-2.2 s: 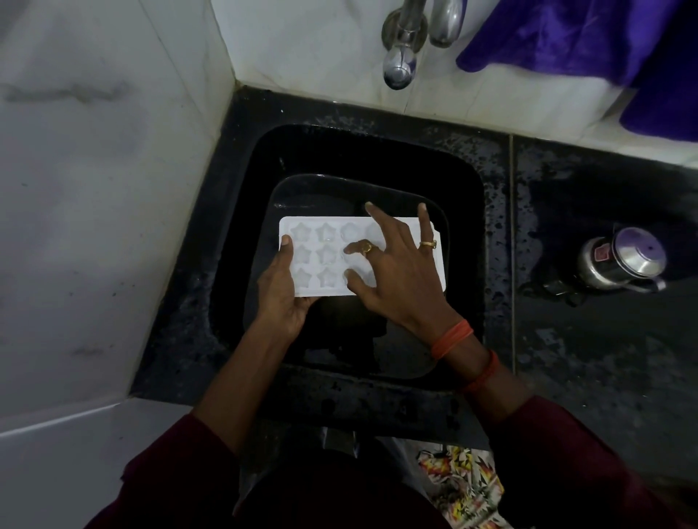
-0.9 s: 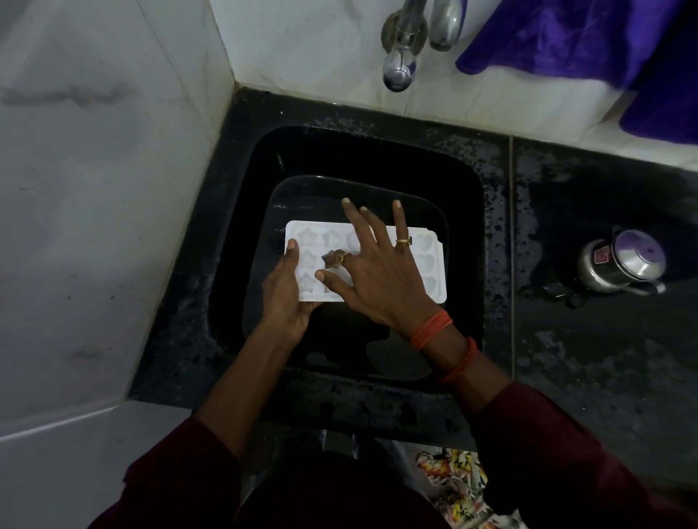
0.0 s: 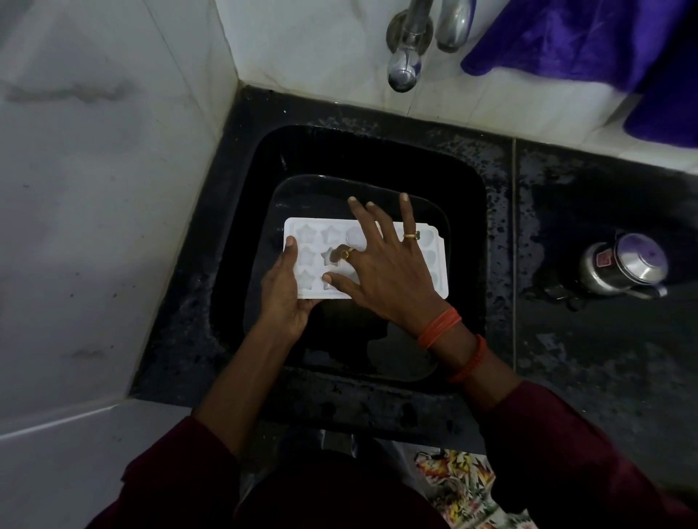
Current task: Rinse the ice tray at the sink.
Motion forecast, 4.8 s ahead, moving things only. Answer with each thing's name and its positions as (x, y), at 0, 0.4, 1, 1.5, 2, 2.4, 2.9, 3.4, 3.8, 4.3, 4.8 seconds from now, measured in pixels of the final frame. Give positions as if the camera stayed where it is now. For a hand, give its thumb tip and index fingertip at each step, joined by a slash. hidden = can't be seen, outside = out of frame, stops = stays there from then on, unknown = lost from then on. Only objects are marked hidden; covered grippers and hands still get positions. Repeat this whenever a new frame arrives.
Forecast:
right hand: (324, 269)/(343, 255) (325, 253)/(345, 237) (316, 254)/(335, 240) (324, 253)/(343, 233) (326, 281)/(340, 257) (311, 301)/(331, 272) (304, 303)/(329, 276) (309, 295)/(332, 273) (317, 297)/(332, 272) (312, 301)/(337, 281) (308, 306)/(334, 278)

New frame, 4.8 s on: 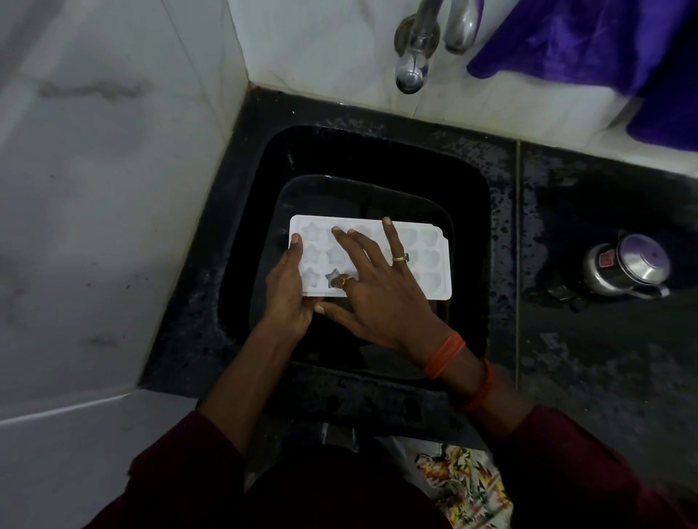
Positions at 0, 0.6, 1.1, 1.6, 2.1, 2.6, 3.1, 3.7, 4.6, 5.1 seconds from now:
right hand: (316, 299)/(340, 274) (315, 296)/(339, 276) (303, 293)/(317, 274) (305, 282)/(323, 275) (303, 281)/(324, 272) (307, 272)/(325, 270) (299, 277)/(324, 274) (308, 257)/(324, 245) (301, 265)/(317, 248) (306, 259)/(324, 247)

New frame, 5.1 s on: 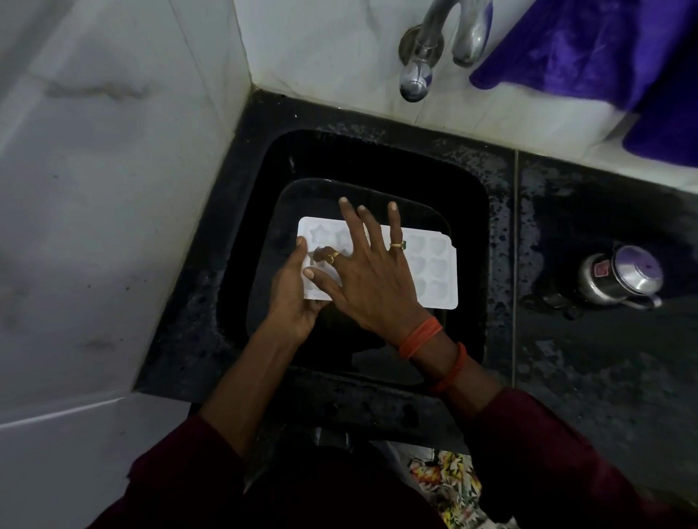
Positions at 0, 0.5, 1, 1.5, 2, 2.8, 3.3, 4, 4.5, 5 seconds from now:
white ice tray: (377, 263) (382, 264) (380, 269) (380, 265) (382, 257) (369, 255) (380, 257) (366, 264) (373, 259) (396, 261)
left hand: (309, 240)/(329, 252) (311, 238)/(330, 247) (315, 244)/(333, 254) (312, 238)/(330, 250) (312, 233)/(332, 242) (297, 237)/(319, 240) (305, 240)/(329, 241) (293, 246)/(316, 249) (299, 245)/(320, 249) (329, 266)/(343, 263)
right hand: (309, 264)/(326, 252) (309, 252)/(326, 233) (310, 244)/(328, 233) (315, 261)/(325, 227) (307, 274)/(321, 224) (405, 250)/(427, 216) (309, 264)/(313, 225) (427, 252)/(448, 220) (445, 258)/(438, 250) (466, 251)/(453, 253)

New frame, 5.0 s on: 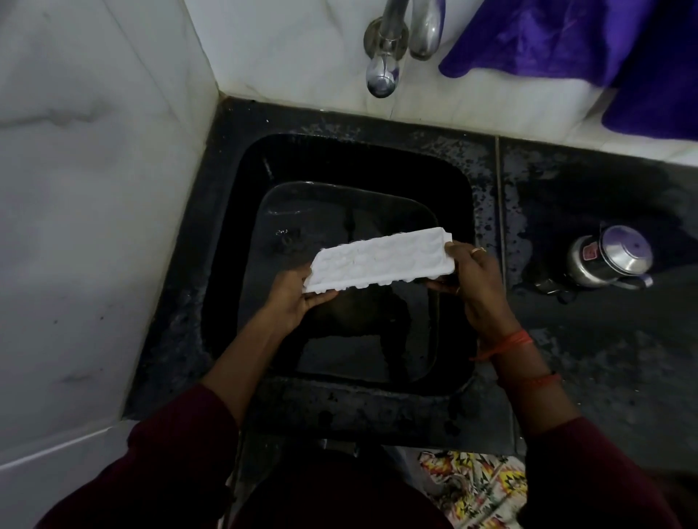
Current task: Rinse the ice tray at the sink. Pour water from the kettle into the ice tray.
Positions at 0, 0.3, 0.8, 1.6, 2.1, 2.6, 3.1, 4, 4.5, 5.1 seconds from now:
white ice tray: (380, 262) (371, 263) (348, 258) (347, 226) (354, 256) (368, 240) (365, 277) (586, 348) (603, 350) (603, 350)
left hand: (312, 273)/(326, 269) (301, 256)/(309, 260) (284, 204)/(292, 232) (244, 184)/(284, 240) (262, 212)/(292, 255) (253, 199)/(293, 244) (273, 237)/(301, 275) (493, 324)/(496, 305) (518, 326)/(513, 310) (515, 303)/(512, 298)
right hand: (449, 246)/(436, 250) (441, 259)/(429, 266) (408, 282)/(402, 276) (427, 227)/(412, 242) (429, 253)/(416, 265) (454, 239)/(442, 256) (440, 274)/(426, 284) (666, 353)/(650, 347) (675, 356)/(663, 349) (661, 269)/(626, 290)

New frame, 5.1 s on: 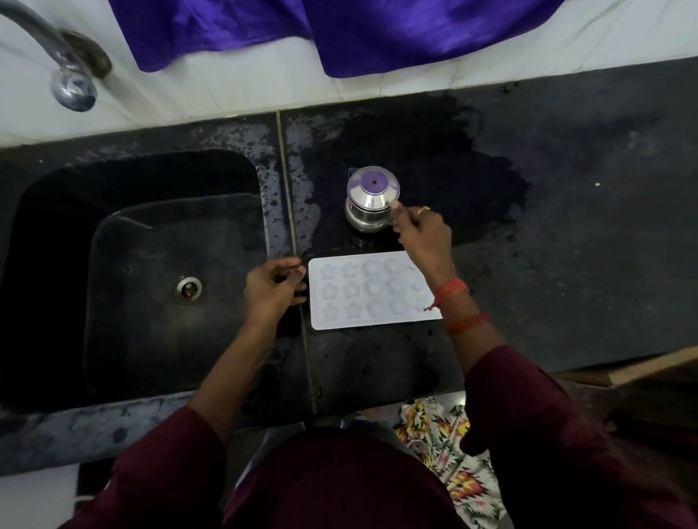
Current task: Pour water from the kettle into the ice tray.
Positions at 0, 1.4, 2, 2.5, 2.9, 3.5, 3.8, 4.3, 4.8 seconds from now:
small steel kettle with purple lid: (372, 200) (467, 235) (483, 274) (492, 279) (492, 281) (493, 282) (504, 276) (494, 298) (491, 302)
left hand: (300, 269)/(298, 264) (308, 291)/(309, 285) stops
right hand: (394, 199)/(392, 226) (503, 244)/(493, 259) (517, 272)/(515, 289) (525, 275)/(522, 291) (524, 277)/(523, 293) (527, 279)/(526, 296) (542, 280)/(534, 295) (528, 299)/(529, 315) (522, 300)/(524, 317)

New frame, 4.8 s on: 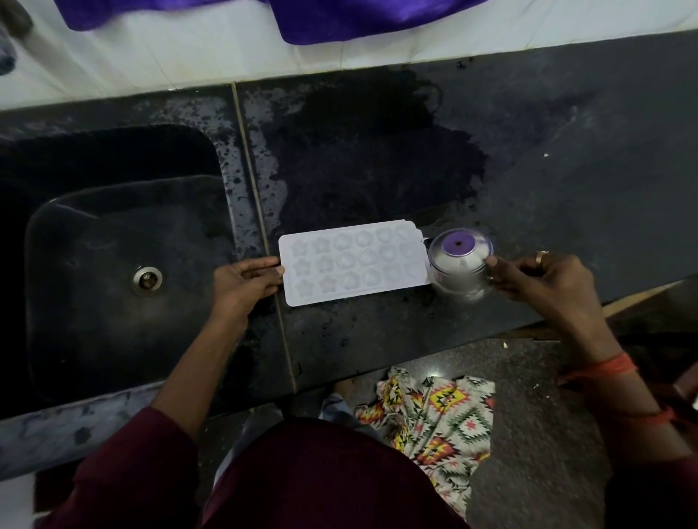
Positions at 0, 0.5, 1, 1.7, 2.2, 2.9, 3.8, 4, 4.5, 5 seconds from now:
small steel kettle with purple lid: (460, 264) (461, 265) (466, 264) (462, 284) (461, 285) (447, 277) (444, 282) (444, 283) (448, 285) (441, 268)
right hand: (488, 258)/(490, 275) (490, 260)/(491, 276) (500, 265)/(495, 283) (493, 282)/(495, 300) (490, 283)/(495, 303) (476, 277)/(480, 294) (473, 278)/(479, 294) (474, 280)/(478, 295) (478, 284)/(482, 301) (471, 266)/(472, 281)

